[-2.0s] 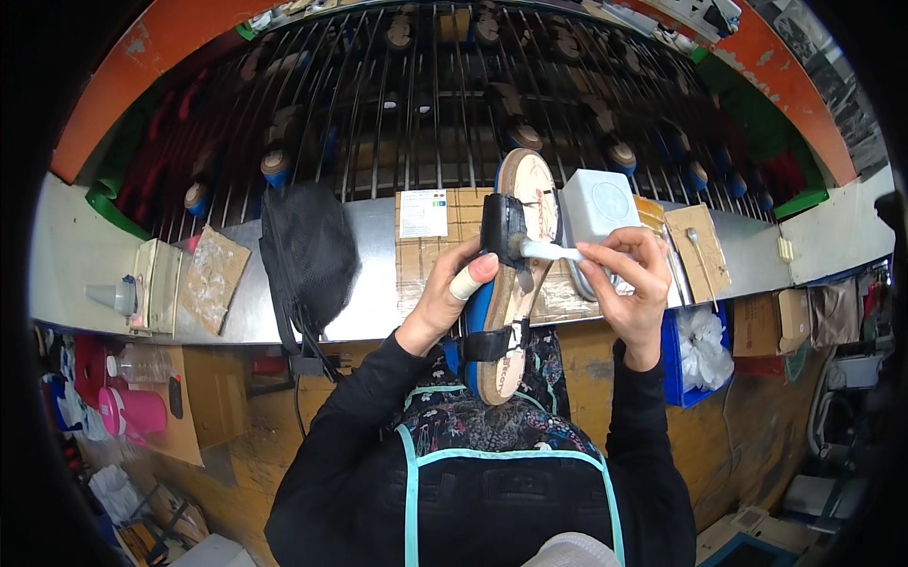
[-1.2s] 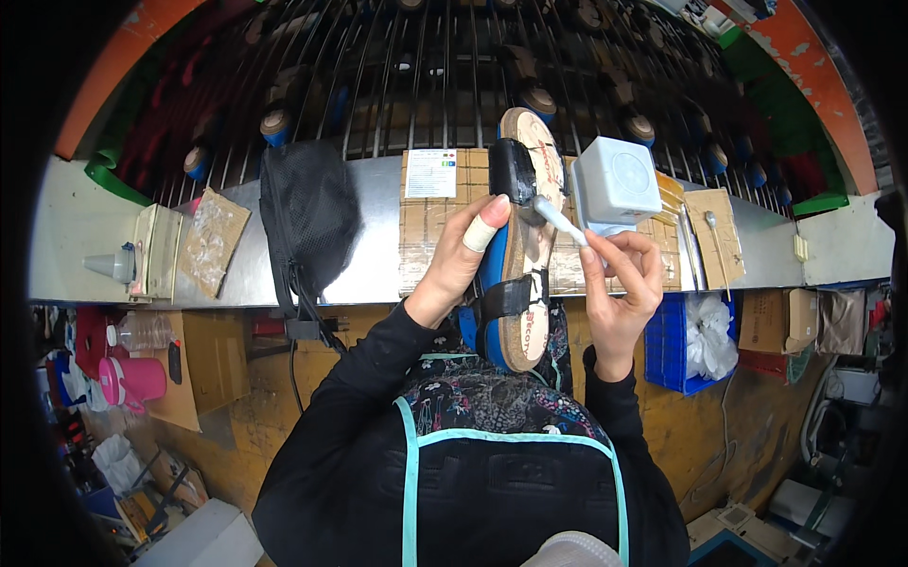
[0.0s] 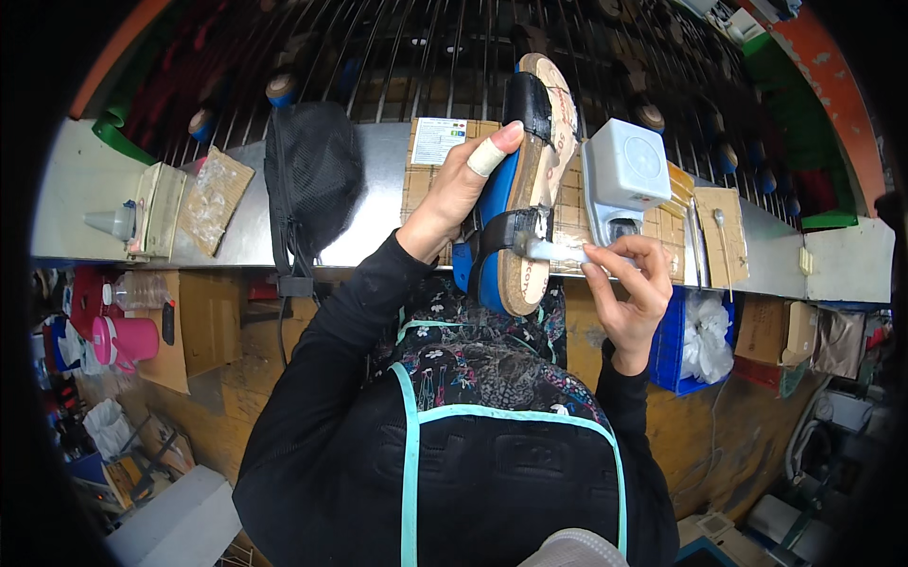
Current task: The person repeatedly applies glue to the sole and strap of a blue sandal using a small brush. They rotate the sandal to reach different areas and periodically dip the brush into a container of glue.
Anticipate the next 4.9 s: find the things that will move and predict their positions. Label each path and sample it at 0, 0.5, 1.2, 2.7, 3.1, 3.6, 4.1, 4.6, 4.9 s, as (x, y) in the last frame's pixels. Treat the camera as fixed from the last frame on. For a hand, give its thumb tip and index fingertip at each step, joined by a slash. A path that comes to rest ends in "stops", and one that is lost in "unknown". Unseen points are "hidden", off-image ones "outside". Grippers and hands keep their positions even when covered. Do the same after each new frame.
small white glue brush: (559, 252) (560, 258) (550, 255) (543, 252) (525, 258) (572, 214) (552, 213) (529, 212) (528, 209)
black-strapped sandal on blue last: (522, 187) (494, 192) (479, 186) (494, 234) (492, 298) (515, 236) (505, 186) (485, 192) (491, 197)
left hand: (510, 127)/(534, 148) (471, 134)/(498, 140) (473, 132)/(494, 144) (495, 156)/(537, 178) (513, 248)/(556, 312) (503, 172)/(540, 209) (478, 149)/(506, 150) (470, 157)/(491, 179) (469, 168)/(495, 182)
right hand: (584, 266)/(590, 246) (582, 273)/(583, 257) (571, 271)/(576, 252) (566, 252)/(562, 231) (547, 250)/(537, 229) (601, 241)/(605, 220) (568, 247)/(575, 228) (552, 238)/(559, 219) (557, 233)/(562, 212)

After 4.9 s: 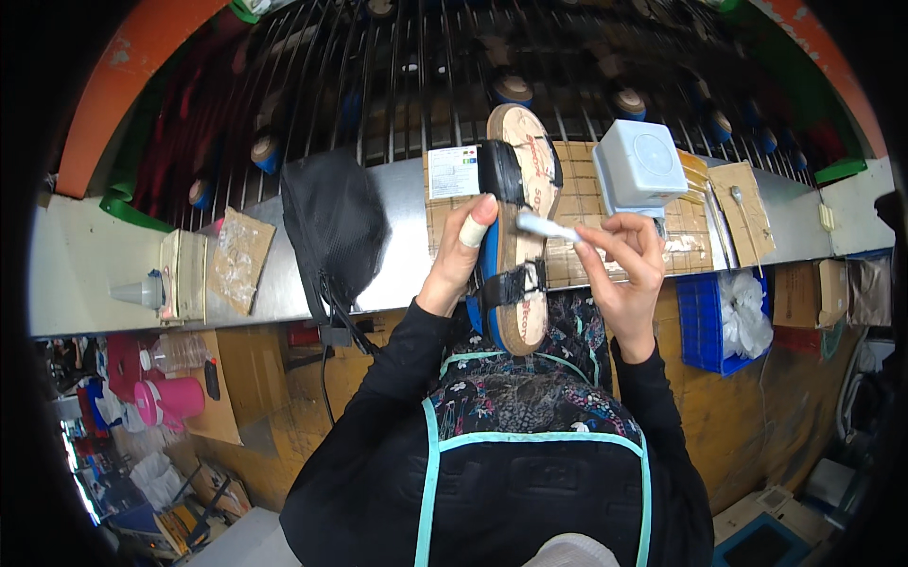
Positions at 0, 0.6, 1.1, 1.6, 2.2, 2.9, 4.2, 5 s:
small white glue brush: (550, 230) (585, 136) (582, 205) (565, 188) (529, 57) hidden (644, 246) (603, 180)
black-strapped sandal on blue last: (514, 231) (522, 230) (431, 126) (387, 100) (372, 111) stops
black-strapped sandal on blue last: (511, 86) (511, 86) (511, 86) (511, 86) (506, 109) (507, 186) (577, 244) (555, 239)
left hand: (487, 199)/(514, 205) (463, 224)/(515, 200) (386, 131)/(452, 120) (371, 120)/(379, 112) (473, 111)/(502, 108) (519, 232)/(534, 178) (552, 243)/(517, 189) (544, 245)/(543, 233)
right hand: (583, 248)/(584, 227) (607, 172)/(613, 151) (590, 221)/(594, 208) (577, 205)/(577, 196) (501, 83)/(538, 67) (687, 253)/(681, 244) (654, 254)/(652, 254) (614, 202)/(626, 187)

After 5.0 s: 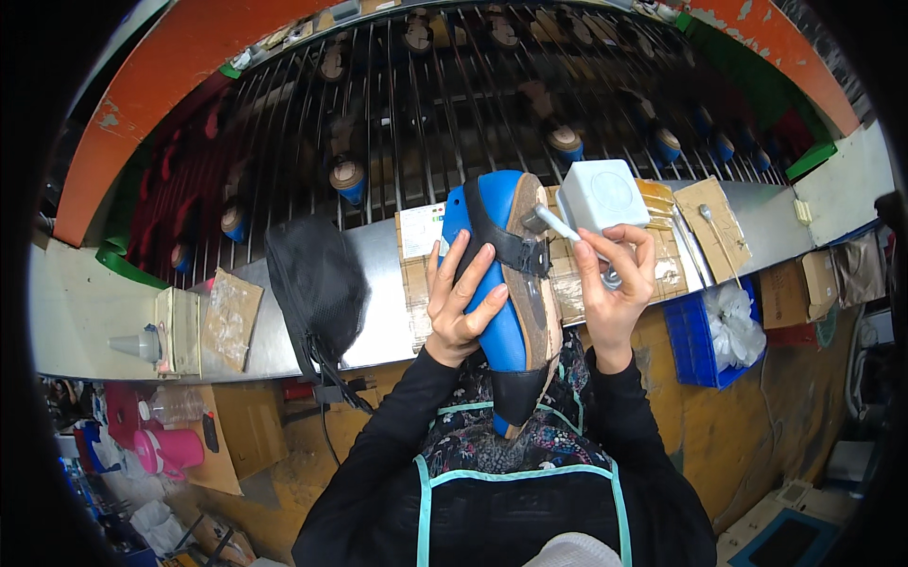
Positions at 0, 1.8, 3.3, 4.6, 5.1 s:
small white glue brush: (560, 227) (571, 296) (570, 308) (547, 257) (567, 300)
black-strapped sandal on blue last: (508, 295) (507, 288) (515, 271) (464, 244) (477, 217)
left hand: (512, 295)/(506, 286) (503, 272)/(504, 268) (499, 241)/(501, 241) (478, 223)/(445, 199) (470, 201)/(448, 164)
right hand: (573, 247)/(583, 230) (594, 297)/(595, 279) (587, 315)/(590, 298) (559, 275)/(565, 256) (571, 308)/(576, 291)

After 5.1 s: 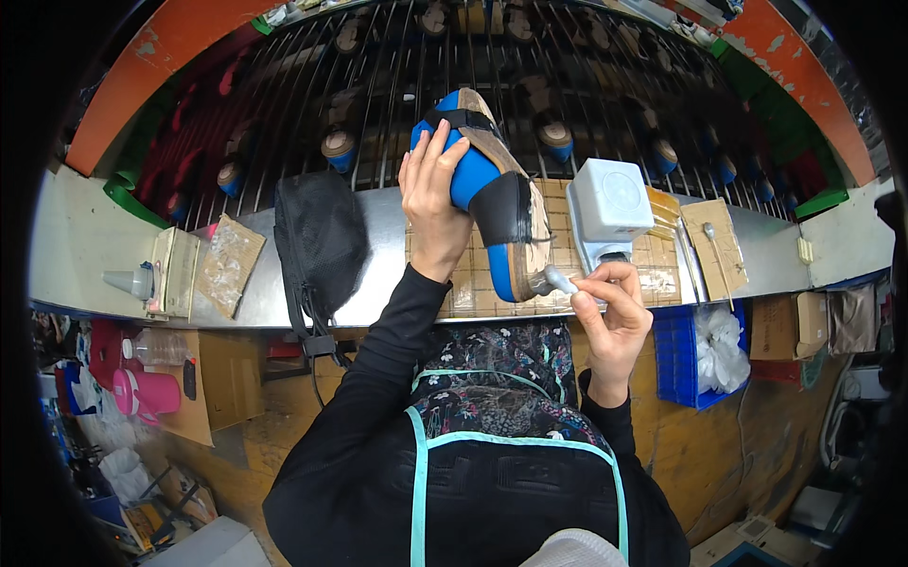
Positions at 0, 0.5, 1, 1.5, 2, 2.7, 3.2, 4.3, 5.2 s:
small white glue brush: (565, 283) (574, 238) (579, 242) (578, 215) (580, 251) (627, 273) (618, 290) (545, 207) (548, 257)
black-strapped sandal on blue last: (490, 191) (497, 187) (526, 202) (545, 224) (545, 284) (472, 260) (478, 266) (503, 268) (510, 265)
left hand: (484, 178)/(469, 138) (485, 180)/(475, 139) (504, 203)/(497, 163) (529, 301)/(549, 243) (526, 354)/(558, 315) (407, 226)/(473, 213) (436, 226)/(496, 236) (486, 270)/(500, 248) (478, 218)/(516, 223)
right hand: (567, 292)/(574, 275) (578, 256)/(585, 242) (578, 255)/(586, 236) (583, 231)/(586, 205) (586, 257)/(587, 237) (638, 284)/(642, 282) (626, 287)/(621, 297) (563, 225)/(569, 208) (562, 270)/(566, 254)

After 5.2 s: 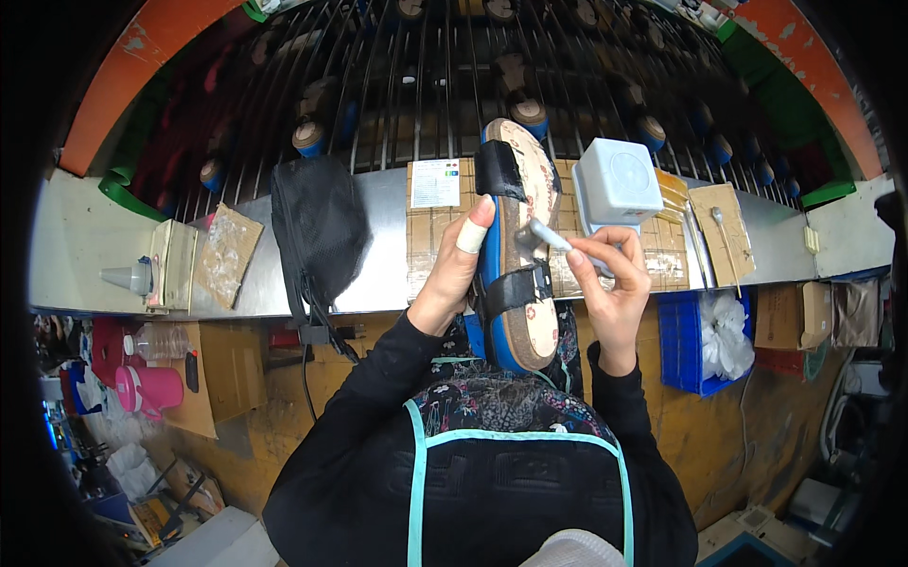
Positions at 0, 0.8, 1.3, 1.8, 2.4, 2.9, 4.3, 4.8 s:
small white glue brush: (555, 240) (541, 257) (554, 272) (560, 305) (575, 244) (549, 289) (535, 293) (551, 259)
black-strapped sandal on blue last: (515, 248) (503, 236) (514, 233) (521, 236) (523, 243) (489, 237) (522, 314) (520, 272)
left hand: (481, 199)/(520, 205) (475, 198)/(500, 207) (500, 193)/(513, 196) (506, 190)/(524, 197) (490, 197)/(518, 197) (469, 205)/(477, 194) (510, 265)/(564, 314) (489, 217)/(531, 215)
right hand: (570, 253)/(573, 236) (556, 270)/(561, 253) (567, 281)/(571, 265) (577, 303)/(582, 288) (581, 262)/(583, 247) (565, 300)/(567, 285) (549, 288)/(542, 270) (576, 273)/(576, 257)

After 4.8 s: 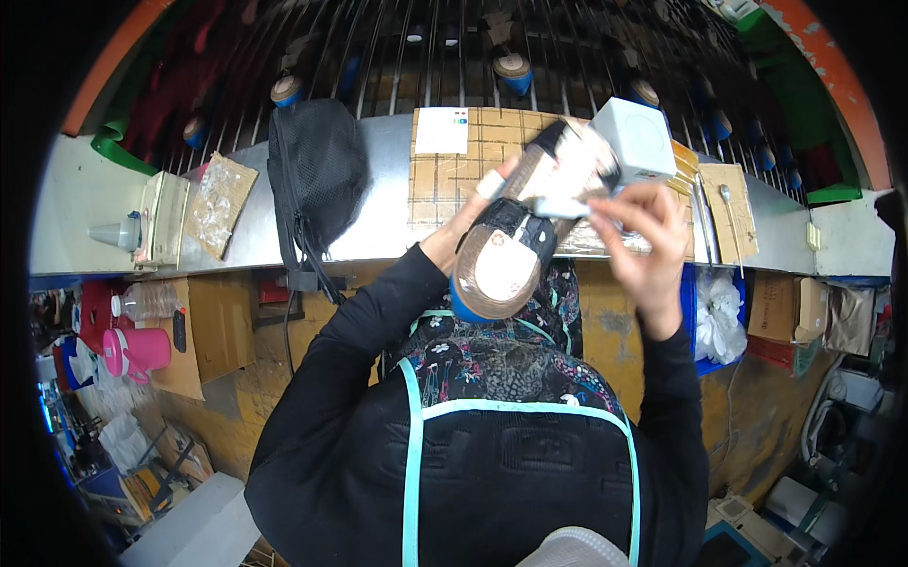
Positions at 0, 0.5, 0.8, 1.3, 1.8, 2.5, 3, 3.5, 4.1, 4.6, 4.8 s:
small white glue brush: (565, 208) (557, 177) (551, 150) (530, 135) (561, 166) (522, 91) (504, 45) (567, 22) (703, 210) (651, 237) (651, 247)
black-strapped sandal on blue last: (528, 224) (511, 172) (502, 171) (423, 114) (386, 55) (364, 76) (346, 75) stops
black-strapped sandal on blue last: (511, 67) (511, 67) (511, 67) (511, 67) (511, 67) (511, 67) (411, 48) (406, 53) (395, 52) (459, 77) (472, 131)
left hand: (500, 163)/(543, 166) (483, 144)/(512, 141) (465, 152)/(501, 150) (384, 99)/(444, 101) (369, 70)/(395, 66) (337, 95)/(363, 99) (423, 60)/(440, 63) (459, 49)/(495, 53) (471, 94)/(483, 78) (428, 161)/(412, 77) (427, 191)/(406, 98)
right hand: (590, 225)/(591, 208) (569, 203)/(575, 187) (573, 165)/(575, 151) (547, 151)/(552, 141) (567, 175)/(572, 166) (529, 108)/(529, 117) (482, 71)/(516, 60) (541, 42)/(560, 46) (699, 222)/(690, 229) (656, 254)/(656, 256) (653, 256)/(654, 256)

